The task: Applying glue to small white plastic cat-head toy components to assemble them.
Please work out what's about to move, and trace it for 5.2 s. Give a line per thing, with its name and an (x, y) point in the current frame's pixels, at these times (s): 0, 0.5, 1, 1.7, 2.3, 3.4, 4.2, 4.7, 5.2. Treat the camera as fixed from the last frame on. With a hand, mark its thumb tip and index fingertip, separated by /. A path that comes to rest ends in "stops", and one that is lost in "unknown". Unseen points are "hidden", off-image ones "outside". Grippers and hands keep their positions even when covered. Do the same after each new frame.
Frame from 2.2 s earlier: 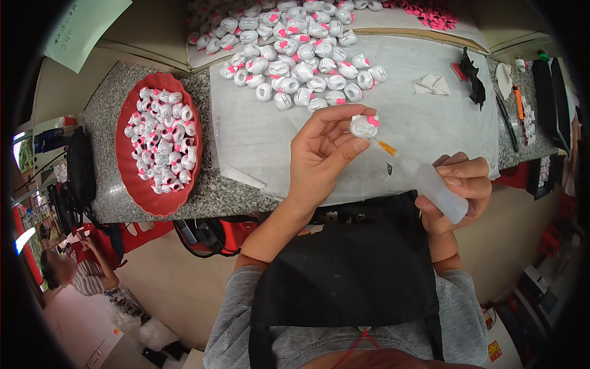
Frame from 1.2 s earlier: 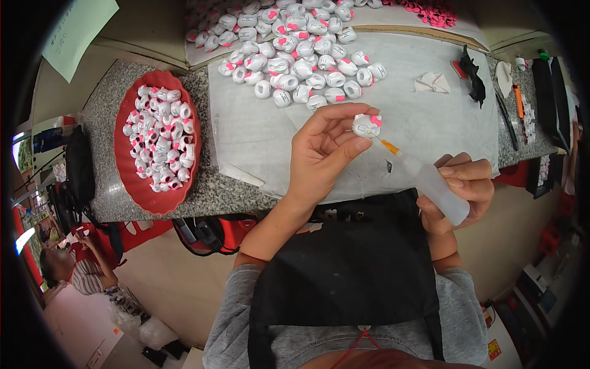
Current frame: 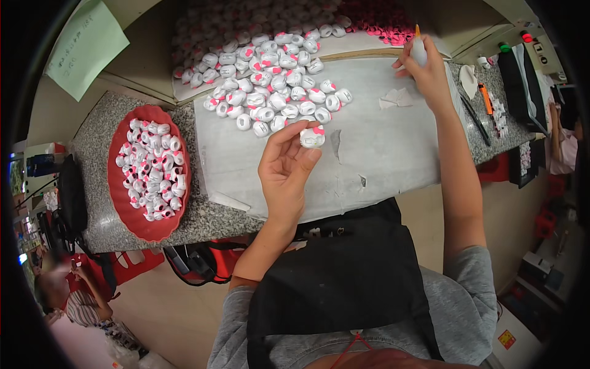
translucent glue bottle with orange needle tip: (419, 51) (394, 36) (408, 142) (391, 157) (381, 161) (372, 152) (403, 139) (379, 156) (424, 107)
white cat-head toy with pink bow: (313, 137) (314, 137) (330, 144) (344, 153) (348, 161) (337, 151) (364, 141) (343, 156) (317, 146)
small pink and black toy sunglasses: hidden hidden (359, 147) (345, 159) (351, 168) hidden hidden hidden (323, 152)
left hand: (318, 153)/(301, 124) (320, 151)/(306, 122) (332, 157)/(326, 128) (342, 165)/(343, 139) (340, 172)/(342, 150) (330, 161)/(332, 142) (348, 164)/(352, 148) (334, 166)/(335, 146) (312, 154)/(311, 137)
right hand: (399, 58)/(401, 45) (386, 38)/(392, 29) (374, 145)/(376, 140) (357, 163)/(360, 155) (348, 172)/(347, 146) (347, 159)/(341, 139) (375, 141)/(371, 128) (351, 167)/(347, 138) (412, 104)/(415, 91)

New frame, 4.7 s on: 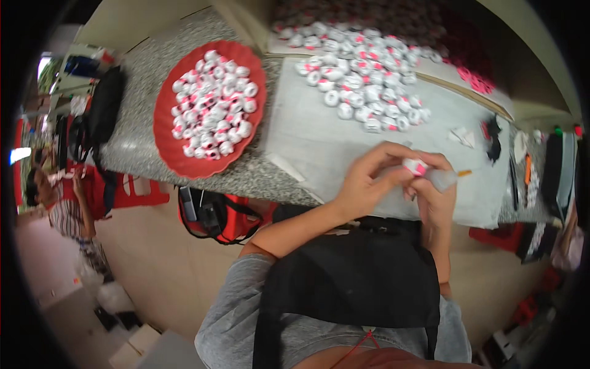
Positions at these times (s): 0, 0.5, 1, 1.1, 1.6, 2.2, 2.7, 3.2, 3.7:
translucent glue bottle with orange needle tip: (442, 179) (482, 155) (434, 165) (427, 161) (432, 169) (475, 168) (485, 168) (450, 179) (451, 180)
white cat-head toy with pink bow: (415, 167) (395, 149) (398, 150) (392, 150) (397, 152) (384, 142) hidden hidden hidden
white cat-head toy with pink bow: (332, 98) (332, 98) (332, 98) (332, 98) (332, 98) (332, 98) (332, 98) (335, 107) (390, 138)
small pink and black toy sunglasses: hidden (399, 156) hidden hidden hidden (387, 148) hidden hidden hidden
crumpled white tissue: (462, 137) (462, 137) (412, 157) (401, 151) (406, 160) (456, 150) (445, 140) stops
left hand: (406, 172)/(413, 155) (389, 154)/(393, 139) (392, 157)/(392, 140) (391, 158)/(390, 141) (395, 161)/(394, 142) (377, 146)/(381, 134) (235, 121)/(229, 105) (339, 118)/(340, 96) (386, 150)/(387, 129)
right hand: (416, 179)/(421, 153) (474, 148)/(480, 138) (412, 161)/(419, 152) (403, 158)/(409, 151) (411, 165)/(419, 149) (457, 156)/(460, 151) (476, 152)/(485, 139) (443, 183)/(454, 165) (444, 189)/(450, 162)

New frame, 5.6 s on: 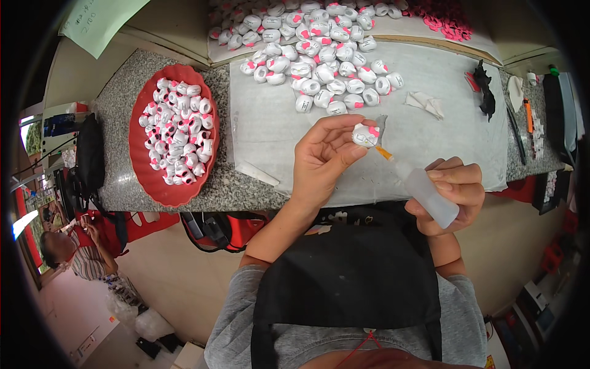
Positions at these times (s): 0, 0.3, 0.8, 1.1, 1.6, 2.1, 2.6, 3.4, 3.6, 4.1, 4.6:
translucent glue bottle with orange needle tip: (428, 195) (424, 192) (430, 186) (466, 109) (445, 25) (412, 130) (435, 148) (417, 152) (409, 159) (413, 158) (412, 151)
white cat-head toy with pink bow: (366, 135) (367, 137) (364, 134) (346, 125) (349, 125) (362, 136) (366, 135) (369, 144) (374, 150) (378, 156) (375, 144)
small pink and black toy sunglasses: hidden hidden hidden hidden hidden (377, 113) (387, 151) (368, 151) (372, 158) (380, 163) hidden
left hand: (363, 150)/(359, 117) (365, 152)/(361, 122) (363, 150)/(361, 120) (348, 141)/(335, 111) (349, 141)/(339, 111) (362, 153)/(356, 119) (362, 149)/(357, 122) (369, 160)/(365, 130) (365, 161)/(366, 135) (370, 166)/(375, 145) (367, 155)/(372, 132)
right hand: (400, 205)/(441, 187) (396, 205)/(437, 185) (408, 197)/(445, 177) (457, 114)/(471, 100) (435, 27)/(437, 17) (380, 123)/(384, 112) (399, 151)/(406, 144) (385, 154)/(392, 140) (375, 167)/(378, 131) (379, 166)/(380, 142) (379, 157)/(378, 133)

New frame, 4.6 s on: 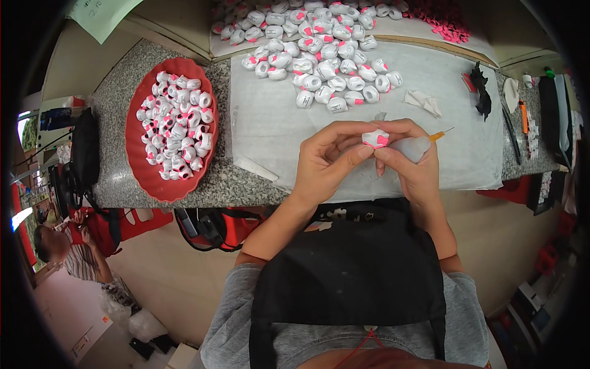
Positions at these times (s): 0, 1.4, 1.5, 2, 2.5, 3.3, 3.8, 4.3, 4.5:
translucent glue bottle with orange needle tip: (411, 147) (413, 149) (413, 141) (420, 134) (461, 125) (437, 126) (438, 124) (443, 124) (460, 130)
white cat-head toy with pink bow: (375, 139) (364, 136) (364, 139) (372, 143) (317, 129) hidden hidden hidden hidden
white cat-head toy with pink bow: hidden hidden hidden hidden hidden hidden (275, 61) (349, 112) (361, 115)
crumpled white tissue: (423, 102) (368, 161) (367, 165) (373, 170) (395, 150) (421, 128) stops
left hand: (368, 150)/(372, 127) (362, 147)/(356, 124) (364, 150)/(359, 129) (368, 157)/(363, 138) (319, 136)/(313, 118) (247, 88)/(245, 78) (290, 83)/(284, 76) (350, 114)/(348, 98) (361, 125)/(358, 101)
right hand: (379, 152)/(378, 129) (375, 142)/(387, 130) (376, 145)/(389, 129) (390, 153)/(404, 135) (445, 115)/(449, 106) (428, 133)/(435, 108) (427, 124)/(427, 105) (443, 139)/(448, 107) (466, 136)/(469, 118)

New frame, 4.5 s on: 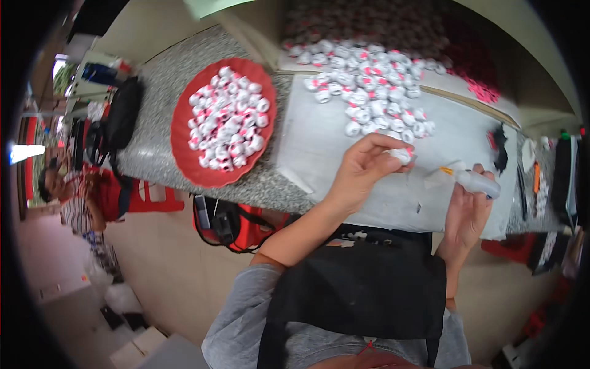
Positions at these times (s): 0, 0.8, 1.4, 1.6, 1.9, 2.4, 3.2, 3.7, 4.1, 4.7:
translucent glue bottle with orange needle tip: (476, 183) (450, 225) (451, 225) (448, 226) (446, 225) (443, 223) (494, 162) (480, 99) (478, 106) (480, 172)
white cat-head toy with pink bow: (399, 156) (403, 166) (403, 168) (403, 169) (405, 169) (403, 172) (407, 159) (409, 154) (409, 154) (395, 156)
left hand: (398, 164)/(400, 144) (398, 179)/(398, 149) (399, 180)/(399, 152) (400, 182)/(400, 154) (400, 182)/(401, 155) (399, 185)/(403, 161) (403, 174)/(407, 149) (408, 167)/(409, 145) (408, 169)/(410, 146) (393, 172)/(393, 143)
right hand: (480, 188)/(485, 173) (426, 237)/(461, 221) (423, 232)/(463, 222) (421, 230)/(462, 222) unknown

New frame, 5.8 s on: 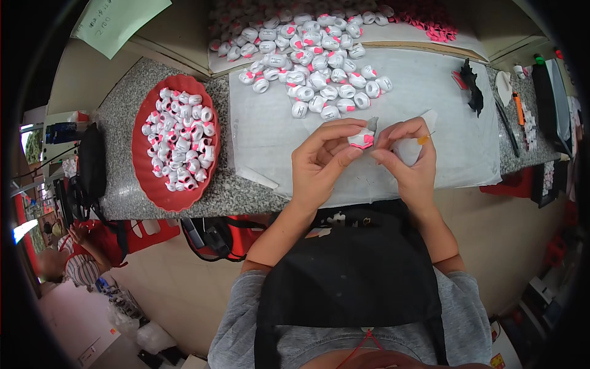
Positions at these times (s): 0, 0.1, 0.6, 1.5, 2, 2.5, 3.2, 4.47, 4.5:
translucent glue bottle with orange needle tip: (408, 149) (406, 156) (408, 143) (415, 116) (413, 118) (394, 131) (399, 140) (433, 123) (432, 123)
white cat-head toy with pink bow: (360, 138) (364, 140) (375, 141) (383, 122) (379, 120) (360, 128) (365, 135) hidden hidden
small pink and black toy sunglasses: (360, 147) (365, 149) (377, 147) hidden hidden hidden hidden hidden hidden
left hand: (360, 152)/(357, 127) (359, 155)/(358, 128) (365, 153)/(367, 132) (370, 148)/(369, 132) (369, 141)/(369, 126) (354, 138)/(355, 121) (361, 143)/(360, 124) (339, 101)/(316, 54) (344, 109)/(322, 59)
right hand: (378, 152)/(386, 136) (374, 159)/(381, 135) (372, 156)/(376, 132) (389, 124)/(385, 105) (383, 121)/(382, 101) (365, 138)/(366, 119) (371, 146)/(367, 121) (410, 120)/(406, 102) (408, 119)/(404, 102)

